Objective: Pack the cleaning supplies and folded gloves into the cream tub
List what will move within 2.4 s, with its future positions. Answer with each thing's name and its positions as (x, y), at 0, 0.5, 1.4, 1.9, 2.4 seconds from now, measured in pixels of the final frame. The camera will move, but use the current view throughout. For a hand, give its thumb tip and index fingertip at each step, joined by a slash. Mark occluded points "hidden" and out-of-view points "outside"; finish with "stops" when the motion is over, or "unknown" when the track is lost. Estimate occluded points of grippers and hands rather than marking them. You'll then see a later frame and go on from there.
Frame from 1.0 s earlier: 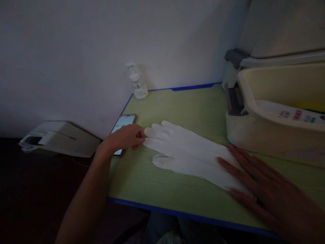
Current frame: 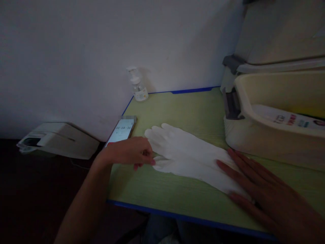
left hand: (154, 161)/(143, 165) (160, 162)/(152, 166) (156, 157)/(150, 163) (156, 159)/(151, 163) (155, 158)/(151, 160)

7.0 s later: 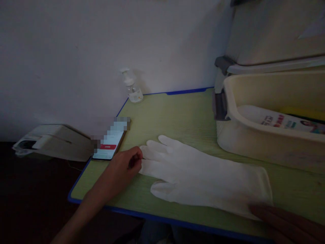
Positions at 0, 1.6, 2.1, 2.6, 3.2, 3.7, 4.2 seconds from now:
left hand: (139, 160)/(140, 163) (173, 213)/(183, 184) (168, 209)/(173, 201) (161, 204)/(167, 201) (155, 181)/(159, 182) (153, 184)/(157, 185) (159, 189)/(164, 192)

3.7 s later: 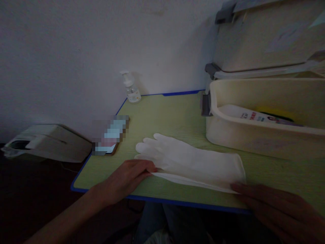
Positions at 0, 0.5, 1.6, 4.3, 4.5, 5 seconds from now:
white rubber glove: (193, 166) (192, 168) (196, 158) (194, 168) (194, 165) (194, 160)
left hand: (150, 172)/(154, 173) (155, 175)/(160, 178) (165, 148)/(161, 149) (153, 166)/(158, 168) (159, 153)/(162, 154) (164, 142)/(168, 139)
right hand: (258, 210)/(235, 196) (253, 205)/(234, 187) (244, 167)/(239, 170) unknown

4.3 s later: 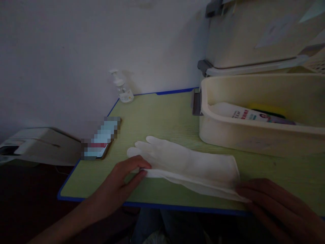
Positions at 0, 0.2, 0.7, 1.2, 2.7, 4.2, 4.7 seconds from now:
white rubber glove: (187, 169) (187, 167) (187, 161) (187, 161) (183, 158) (171, 152) (176, 154)
left hand: (144, 169)/(149, 171) (151, 156)/(154, 156) (156, 143)/(161, 140) (157, 144)/(162, 140) (156, 142)/(157, 133) (133, 148)/(140, 142) (150, 177)/(154, 148)

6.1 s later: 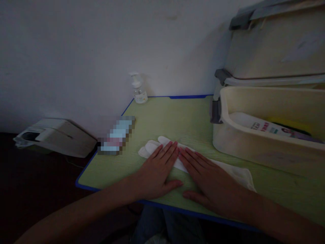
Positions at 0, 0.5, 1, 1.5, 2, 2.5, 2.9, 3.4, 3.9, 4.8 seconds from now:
right hand: (183, 192)/(178, 157) (210, 202)/(201, 165) (230, 208)/(219, 172) (265, 207)/(246, 184) (268, 218)/(261, 208) (257, 196)/(265, 200) (262, 190)/(282, 202) (257, 191)/(238, 178) (255, 188)/(241, 187) (270, 209)/(240, 197)

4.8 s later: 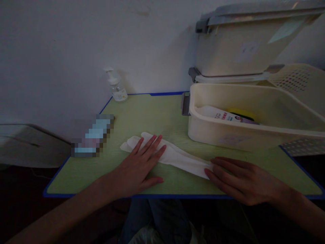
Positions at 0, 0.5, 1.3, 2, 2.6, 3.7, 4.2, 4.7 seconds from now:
white rubber glove: (170, 155) (173, 156) (160, 154) (151, 148) (150, 151) (150, 151) (150, 147) (153, 148)
left hand: (162, 178)/(168, 148) (191, 207)/(187, 161) (190, 211)/(185, 163) (168, 206)/(167, 165) (167, 204)/(165, 163) (122, 152)/(129, 150) (145, 162)/(151, 143) (145, 167)/(153, 144)
right hand: (225, 178)/(206, 174) (238, 202)/(214, 196) (159, 146)/(153, 148) (131, 133)/(124, 135) (128, 138)/(124, 138) (129, 144)/(119, 124) (159, 160)/(158, 161) (165, 156)/(163, 159)

